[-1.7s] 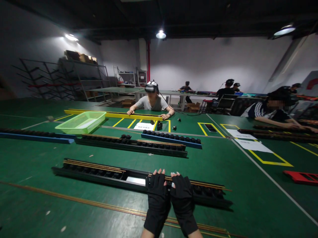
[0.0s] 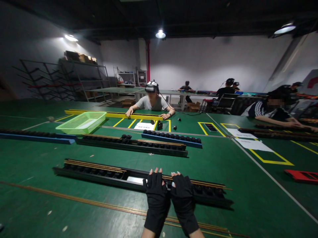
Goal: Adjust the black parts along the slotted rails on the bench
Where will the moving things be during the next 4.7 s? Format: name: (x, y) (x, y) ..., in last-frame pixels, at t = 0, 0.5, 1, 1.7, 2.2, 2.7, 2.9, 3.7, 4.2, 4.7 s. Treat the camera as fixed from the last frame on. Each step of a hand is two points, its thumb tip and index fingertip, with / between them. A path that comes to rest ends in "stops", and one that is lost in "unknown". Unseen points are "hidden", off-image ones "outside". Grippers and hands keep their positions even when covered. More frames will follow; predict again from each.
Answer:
left hand: (160, 180)/(161, 170) (160, 180)/(161, 170) (157, 180)/(156, 169) (156, 179)/(157, 170) (162, 183)/(163, 171) (166, 181)/(167, 171) (165, 181)/(167, 172) (166, 184)/(166, 173) (169, 188)/(174, 175) (169, 187)/(174, 175)

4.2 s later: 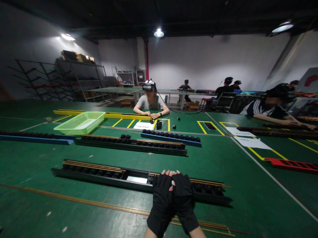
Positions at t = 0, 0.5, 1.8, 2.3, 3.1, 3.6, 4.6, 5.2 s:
right hand: (175, 184)/(172, 175) (175, 185)/(171, 175) (174, 185)/(171, 175) (174, 185)/(172, 175) (174, 185)/(172, 175) (174, 185)/(172, 175) (173, 185)/(171, 175) (181, 216)/(178, 211)

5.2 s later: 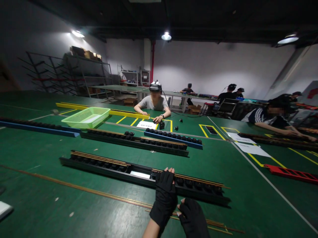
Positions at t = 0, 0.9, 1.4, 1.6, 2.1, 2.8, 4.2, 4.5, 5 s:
short thin brass rod: (188, 221) (186, 218) (187, 216) (188, 215) (199, 191) (189, 181) (189, 182) (188, 178) (188, 178)
left hand: (169, 182)/(173, 171) (172, 182)/(175, 171) (173, 179)/(174, 170) (174, 178)/(175, 167) (179, 182)/(180, 172) (171, 178)/(172, 168) (167, 179)/(171, 170) stops
right hand: (181, 211)/(179, 207) (180, 214)/(176, 216) unknown

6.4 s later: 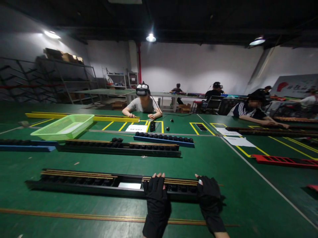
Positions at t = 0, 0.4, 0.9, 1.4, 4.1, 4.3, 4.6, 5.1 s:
right hand: (201, 182)/(198, 178) (201, 182)/(198, 178) (189, 183)/(185, 175) (188, 183)/(186, 176) (182, 182)/(185, 174) (182, 183)/(185, 175) (188, 185)/(183, 177) (187, 185)/(184, 178)

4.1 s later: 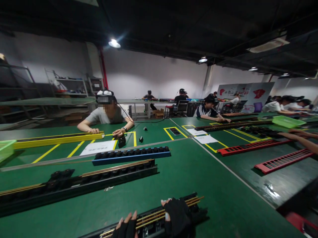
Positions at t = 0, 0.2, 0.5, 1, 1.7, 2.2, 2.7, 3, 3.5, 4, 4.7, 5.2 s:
right hand: (162, 217)/(164, 203) (161, 219)/(164, 204) (169, 217)/(163, 207) (169, 217)/(164, 207) (171, 216)/(165, 206) stops

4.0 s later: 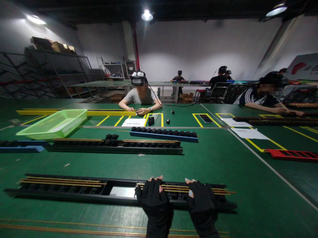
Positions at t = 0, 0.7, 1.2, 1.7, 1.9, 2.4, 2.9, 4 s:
left hand: (157, 187)/(161, 178) (158, 186)/(161, 179) (158, 186)/(161, 179) (166, 191)/(171, 182) (171, 191)/(176, 182) stops
right hand: (193, 192)/(187, 182) (192, 192)/(187, 182) (192, 192)/(187, 182) (193, 191)/(187, 183) (193, 191)/(188, 182) (193, 191)/(188, 182) (205, 183)/(204, 171) (206, 182)/(205, 189)

